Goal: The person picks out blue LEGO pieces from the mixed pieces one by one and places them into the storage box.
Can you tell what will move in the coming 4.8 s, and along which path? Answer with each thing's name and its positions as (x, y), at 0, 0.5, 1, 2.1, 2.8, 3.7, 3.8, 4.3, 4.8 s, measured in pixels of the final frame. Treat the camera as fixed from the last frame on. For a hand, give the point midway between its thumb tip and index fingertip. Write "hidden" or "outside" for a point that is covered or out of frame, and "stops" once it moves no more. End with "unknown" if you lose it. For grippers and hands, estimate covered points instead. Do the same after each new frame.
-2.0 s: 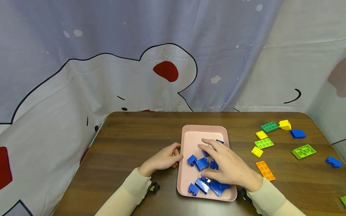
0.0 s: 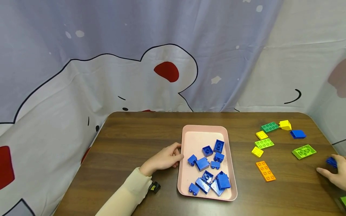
narrow blue LEGO brick: (332, 162) (322, 165) (313, 168) (234, 169) (224, 164) stops

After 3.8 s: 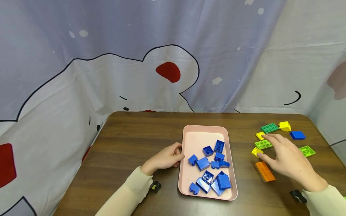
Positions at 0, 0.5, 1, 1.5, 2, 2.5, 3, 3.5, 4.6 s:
square blue LEGO brick: (297, 136) (297, 136) (297, 136) (294, 136) (287, 140) (277, 139) (237, 136) (205, 147) (197, 150)
right hand: (256, 145) (276, 132) (287, 133) (287, 135) (282, 140) (270, 138) (229, 136) (198, 147) (193, 149)

